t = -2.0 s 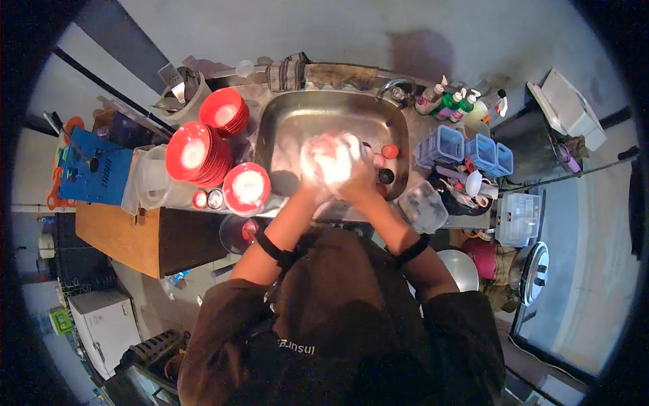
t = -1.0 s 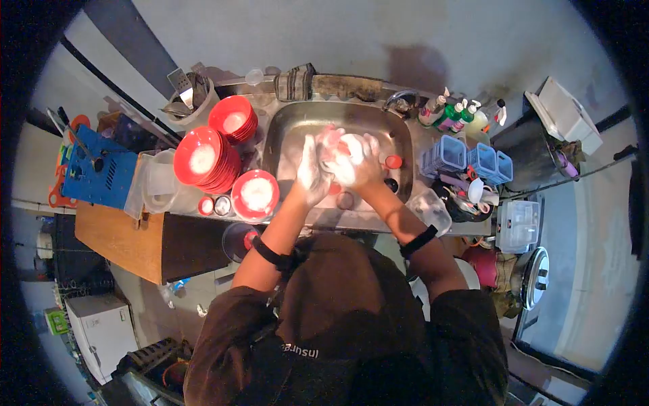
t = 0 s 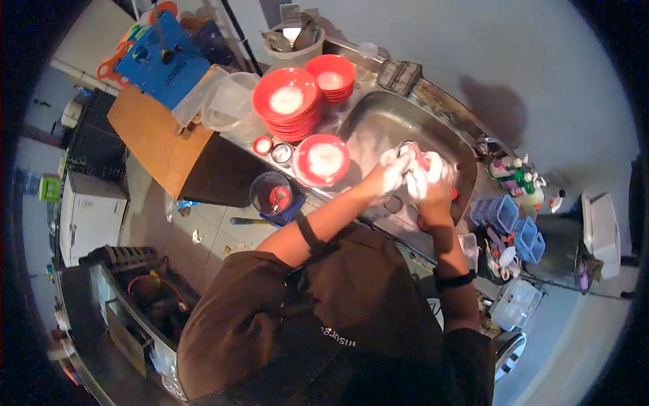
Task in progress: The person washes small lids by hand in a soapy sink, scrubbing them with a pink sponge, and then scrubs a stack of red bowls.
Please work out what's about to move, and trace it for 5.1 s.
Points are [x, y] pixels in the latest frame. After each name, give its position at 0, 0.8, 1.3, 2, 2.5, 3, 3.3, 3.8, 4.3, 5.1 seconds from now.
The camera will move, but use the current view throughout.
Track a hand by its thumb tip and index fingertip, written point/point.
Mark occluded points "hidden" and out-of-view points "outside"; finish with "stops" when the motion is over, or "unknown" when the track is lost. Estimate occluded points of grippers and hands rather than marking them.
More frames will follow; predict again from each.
pink sponge: [419, 158] [392, 141] [377, 150] [379, 152] [388, 148] [419, 167] [432, 186] [446, 200] [377, 176] [333, 181]
small black lid: [407, 150] [375, 153] [373, 159] [370, 167] [374, 159] [273, 153] [280, 154] stops
left hand: [409, 153]/[420, 154] [366, 151]/[368, 142] [366, 159]/[362, 155] [370, 160]/[365, 158] [364, 162]/[362, 161] [273, 152]/[276, 150] [276, 156]/[266, 150] [283, 152]/[270, 147] [363, 186]/[363, 171] [344, 192]/[341, 180]
right hand: [410, 175]/[414, 161] [383, 155]/[380, 134] [384, 162]/[384, 148] [380, 160]/[381, 146] [378, 151]/[373, 143] [418, 166]/[415, 163] [438, 177]/[433, 174] [450, 193]/[446, 190] [379, 182]/[385, 171] [377, 182]/[376, 183]

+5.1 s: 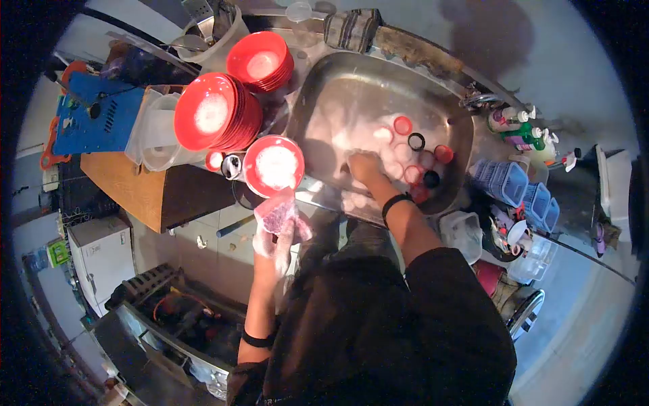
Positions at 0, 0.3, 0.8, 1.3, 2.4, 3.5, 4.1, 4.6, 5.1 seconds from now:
pink sponge: [277, 211] [291, 210] [326, 165] [421, 139] [391, 169] [438, 167] [382, 183] [429, 175] [384, 189]
small black lid: [346, 168] [349, 175] [359, 163] [418, 171] hidden hidden hidden hidden hidden
left hand: [292, 223]/[288, 205] [304, 222]/[301, 205] [342, 180]/[338, 169] [408, 158]/[408, 150] [381, 160]/[413, 158] [429, 184]/[435, 149] [400, 158]/[418, 158] [403, 168]/[430, 171] [377, 152]/[412, 158]
right hand: [352, 162]/[353, 162] [355, 165]/[357, 167] [367, 165]/[367, 170] [435, 161]/[439, 147] [383, 193]/[388, 171] [441, 155]/[425, 161] [381, 201]/[387, 178] [393, 188]/[403, 173] [373, 209]/[384, 181]

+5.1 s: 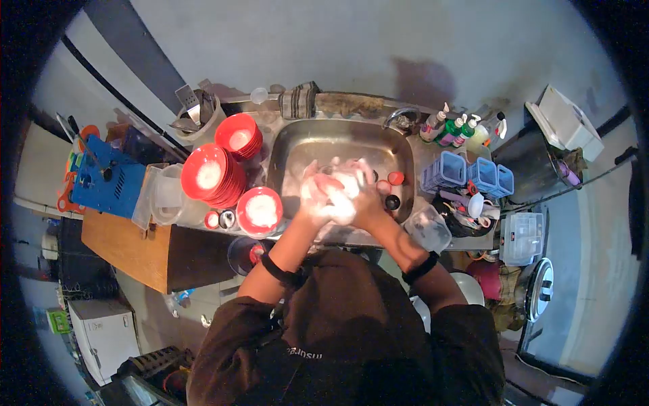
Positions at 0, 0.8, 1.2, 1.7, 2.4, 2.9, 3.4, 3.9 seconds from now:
pink sponge: [329, 184] [333, 167] [337, 162] [324, 172] [328, 175] [342, 169] [334, 180] [311, 189]
small black lid: hidden [322, 176] [329, 177] [323, 179] [315, 182] [324, 177] [319, 177] [290, 189]
left hand: [318, 163]/[339, 158] [306, 160]/[323, 154] [316, 160]/[328, 154] [318, 166]/[325, 154] [313, 166]/[326, 164] [315, 166]/[328, 162] [320, 181]/[323, 167] [286, 180]/[295, 175]
right hand: [326, 202]/[326, 177] [324, 194]/[334, 166] [332, 179]/[332, 166] [326, 184]/[330, 164] [326, 192]/[322, 180] [326, 187]/[318, 180] [330, 197]/[327, 181] [311, 206]/[303, 193]

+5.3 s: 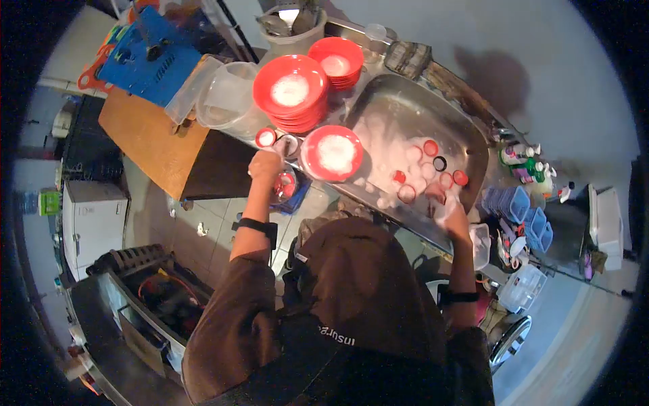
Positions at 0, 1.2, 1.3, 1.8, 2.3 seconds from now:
pink sponge: [437, 199] [394, 153] [388, 153] [372, 156] [399, 156]
small red lid: [407, 193] hidden hidden [404, 191] [420, 175]
left hand: [283, 145]/[270, 155] [402, 180]/[401, 172] [397, 180]/[395, 171] [388, 178]/[382, 173] [396, 180]/[391, 173]
right hand: [435, 202]/[443, 188] [412, 190]/[413, 190] [409, 195]/[410, 194] [410, 187]/[410, 187] [414, 173]/[409, 171]

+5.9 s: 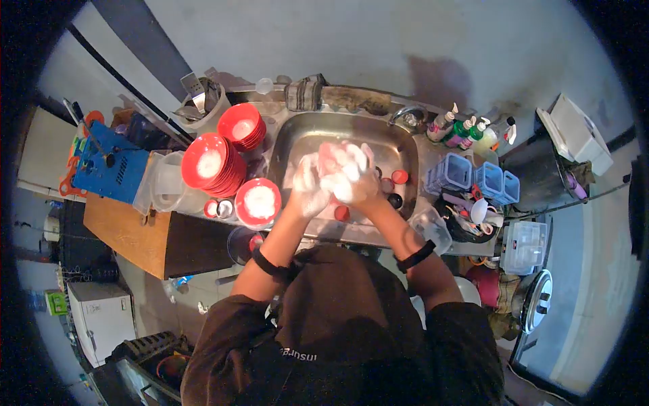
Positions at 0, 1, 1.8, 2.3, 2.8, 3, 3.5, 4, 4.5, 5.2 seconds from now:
pink sponge: [333, 158] [326, 164] [311, 171] [311, 172] [283, 194] [271, 184] [266, 192] [259, 195] [321, 196] [374, 190]
small red lid: hidden hidden hidden hidden [286, 181] [275, 188] [263, 198] [245, 207] [212, 210] [209, 205]
left hand: [318, 158]/[330, 149] [311, 158]/[324, 156] [294, 160]/[310, 151] [309, 172]/[313, 161] [265, 167]/[289, 165] [257, 170]/[277, 167] [240, 188]/[262, 187] [230, 211]/[234, 202] [210, 212]/[209, 213] [195, 198]/[192, 197]
right hand: [331, 181]/[330, 165] [323, 180]/[318, 165] [320, 192]/[311, 183] [307, 181]/[307, 170] [279, 196]/[279, 184] [270, 195]/[266, 184] [265, 203]/[256, 192] [257, 200]/[261, 186] [314, 201]/[322, 185] [370, 176]/[375, 168]

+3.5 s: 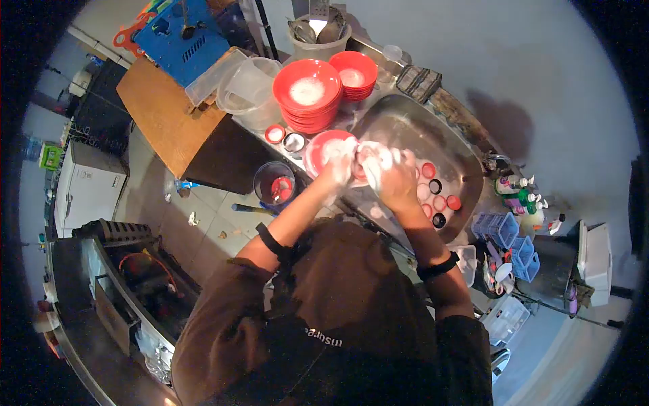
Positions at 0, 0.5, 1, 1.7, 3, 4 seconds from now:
pink sponge: [375, 157] [364, 155] [413, 189] [457, 211] [507, 267] [449, 171]
small red lid: [362, 159] [329, 155] [271, 135] [283, 131] stops
left hand: [354, 138]/[373, 150] [319, 152]/[325, 145] [270, 137]/[267, 137] [282, 117]/[276, 114] [396, 207]/[395, 203] [445, 163]/[457, 164]
right hand: [368, 167]/[365, 151] [361, 159]/[369, 148] [406, 190]/[417, 179] [463, 198]/[465, 192] [517, 270]/[512, 253] [436, 182]/[447, 174]

